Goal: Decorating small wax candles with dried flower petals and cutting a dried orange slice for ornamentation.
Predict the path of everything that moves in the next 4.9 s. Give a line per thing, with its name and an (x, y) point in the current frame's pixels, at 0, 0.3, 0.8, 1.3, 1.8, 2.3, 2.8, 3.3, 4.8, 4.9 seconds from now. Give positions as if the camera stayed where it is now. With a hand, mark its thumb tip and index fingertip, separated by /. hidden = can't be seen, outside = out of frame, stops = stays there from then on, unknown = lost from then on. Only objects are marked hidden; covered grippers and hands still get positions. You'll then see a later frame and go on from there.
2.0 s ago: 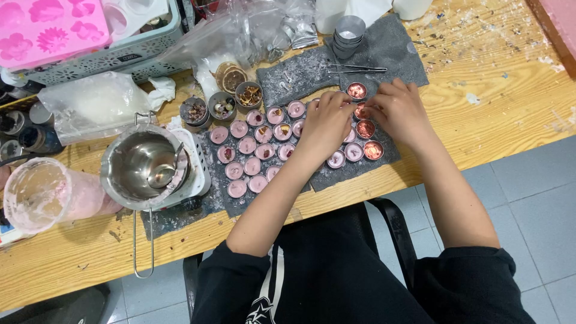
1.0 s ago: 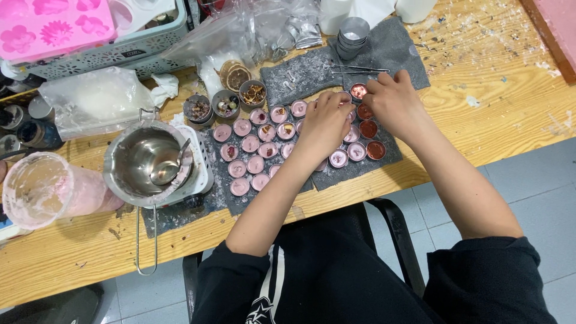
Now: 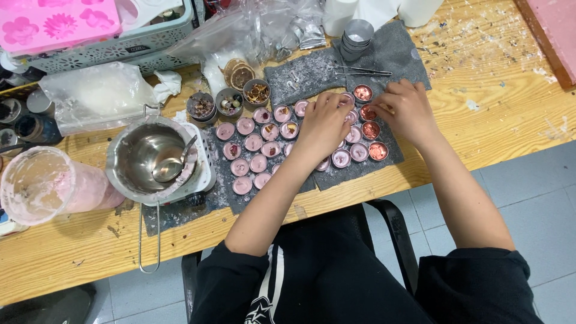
orange-brown dried petal: hidden hidden hidden hidden hidden hidden hidden (272, 95) (282, 170) (283, 170)
left hand: (348, 125)/(349, 107) (352, 122)/(354, 108) (355, 122)/(359, 107) (351, 121)/(352, 103) (292, 137)/(284, 116) (278, 133)/(261, 108) (277, 133)/(260, 109) (265, 115)/(248, 98) (275, 184)/(271, 177) (275, 185)/(271, 178)
right hand: (373, 112)/(377, 109) (373, 112)/(377, 107) (372, 112)/(376, 106) (372, 111)/(376, 105) (381, 101)/(383, 97) (278, 101)/(276, 95) (269, 91)/(268, 87) (272, 96)/(270, 95) (284, 178)/(281, 170) (283, 177)/(280, 171)

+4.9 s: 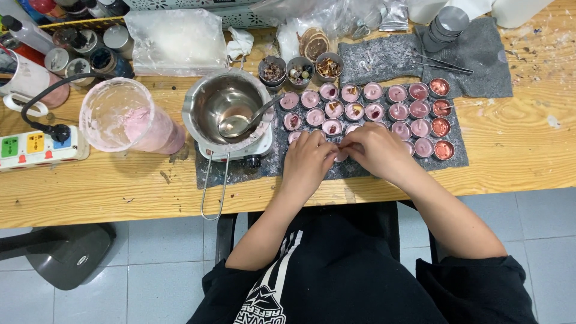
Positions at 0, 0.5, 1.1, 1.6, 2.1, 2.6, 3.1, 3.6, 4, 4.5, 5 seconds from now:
small brown dried petal: hidden hidden hidden hidden hidden hidden hidden hidden (337, 60) (338, 77) (358, 108)
left hand: (335, 159)/(333, 151) (336, 157)/(334, 149) (336, 157)/(335, 150) (336, 156)/(336, 150) (337, 156)/(336, 150) (341, 133)/(338, 112) (337, 106)/(328, 75) (340, 103)/(329, 75) (343, 102)/(330, 75) (345, 93)/(330, 75) (357, 119)/(357, 111)
right hand: (346, 152)/(344, 145) (343, 156)/(346, 149) (354, 156)/(349, 148) (350, 164)/(349, 154) (352, 164)/(348, 155) (359, 98)/(358, 93) (338, 66)/(336, 61) (336, 69)/(336, 61) (343, 64)/(345, 56) (350, 79)/(346, 73) (364, 113)/(363, 107)

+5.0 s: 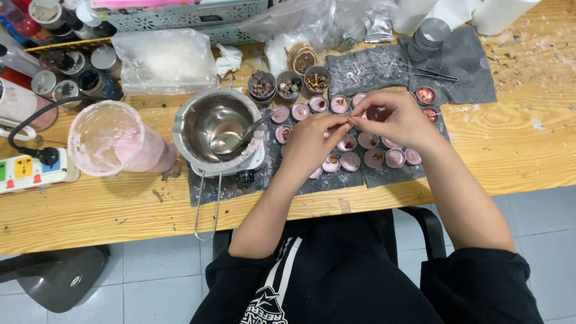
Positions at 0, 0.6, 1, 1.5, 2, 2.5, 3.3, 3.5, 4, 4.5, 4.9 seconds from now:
small brown dried petal: (348, 118) (356, 159) (354, 161) hidden hidden hidden (356, 157) stops
left hand: (348, 129)/(348, 121) (347, 172)/(350, 160) (346, 179)/(349, 166) (346, 183)/(351, 165) (348, 182)/(351, 164) (350, 183)/(350, 166) (326, 176)/(317, 150) (336, 161)/(322, 130) (327, 113)/(314, 87) (323, 112)/(317, 80) (322, 120)/(319, 91)
right hand: (354, 123)/(353, 117) (362, 166)/(364, 156) (359, 162)/(361, 154) (365, 168)/(357, 159) (366, 170)/(355, 158) (360, 167)/(353, 156) (352, 151)/(350, 143) (350, 118)/(347, 110) (320, 81)/(320, 71) (329, 70)/(325, 65) (330, 82)/(324, 74)

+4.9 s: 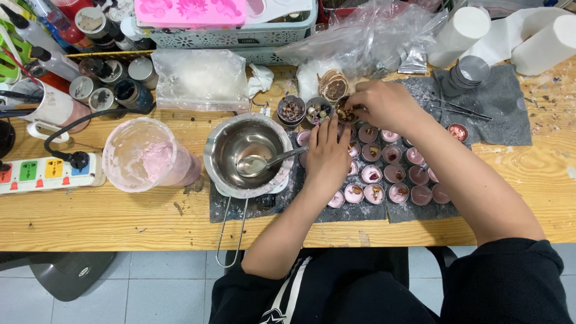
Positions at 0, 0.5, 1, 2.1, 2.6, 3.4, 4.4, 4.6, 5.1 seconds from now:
yellow dried petal: hidden hidden hidden hidden hidden (348, 105) (362, 114) (374, 141) (441, 151)
left hand: (345, 153)/(345, 125) (347, 150)/(344, 125) (350, 151)/(346, 124) (352, 150)/(347, 122) (353, 151)/(347, 124) (352, 153)/(348, 122) (358, 137)/(351, 115) (369, 143)/(371, 134) (415, 155)/(413, 147)
right hand: (357, 118)/(352, 109) (351, 113)/(349, 107) (355, 113)/(351, 109) (355, 106)/(351, 100) (348, 116)/(347, 108) (358, 112)/(355, 102) (375, 112)/(371, 113) (385, 139)/(379, 138) (447, 158)/(447, 150)

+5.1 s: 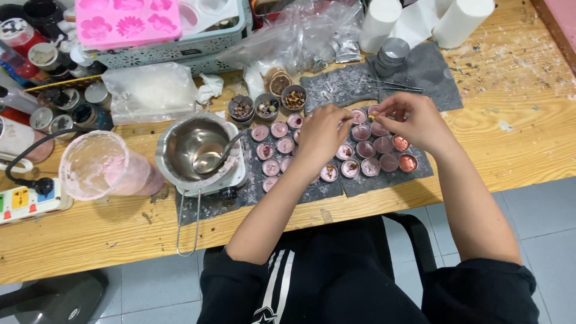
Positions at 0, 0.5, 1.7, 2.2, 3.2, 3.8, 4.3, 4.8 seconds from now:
yellow dried petal: (373, 116) (370, 121) (366, 125) (364, 125) hidden hidden hidden (366, 127)
left hand: (352, 124)/(350, 117) (356, 127)/(360, 120) (359, 123)/(358, 120) (359, 123)/(358, 120) (307, 127)/(293, 106) (302, 131)/(289, 106) (302, 133)/(289, 107) (299, 128)/(289, 105)
right hand: (378, 121)/(377, 114) (374, 123)/(377, 117) (376, 136)/(374, 128) (375, 137)/(369, 128) (335, 104)/(332, 96) (298, 101)/(297, 94) (295, 104)/(290, 95) (303, 91)/(299, 87)

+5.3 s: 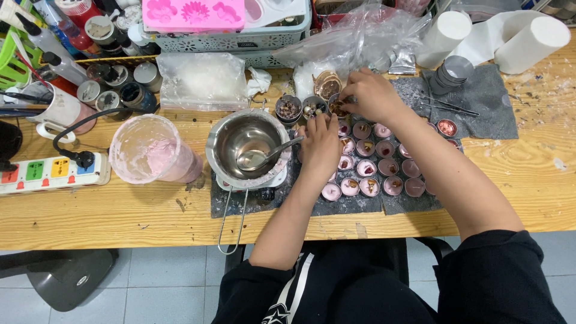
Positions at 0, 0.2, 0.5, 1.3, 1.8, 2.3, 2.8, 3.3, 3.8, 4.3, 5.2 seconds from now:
left hand: (339, 143)/(333, 115) (339, 142)/(334, 115) (340, 143)/(334, 116) (340, 126)/(330, 109) (340, 140)/(337, 118) (340, 139)/(337, 117) (341, 139)/(337, 117) (343, 138)/(339, 119) (343, 139)/(338, 118) (344, 137)/(339, 116) (364, 81)/(354, 49)
right hand: (346, 109)/(343, 99) (338, 112)/(336, 103) (340, 105)/(341, 99) (351, 109)/(349, 102) (344, 115)/(338, 106) (341, 110)/(340, 105) (347, 111)/(348, 100) (345, 101)/(346, 93) (349, 100)/(345, 94) (340, 55)/(361, 28) (376, 50)/(378, 44)

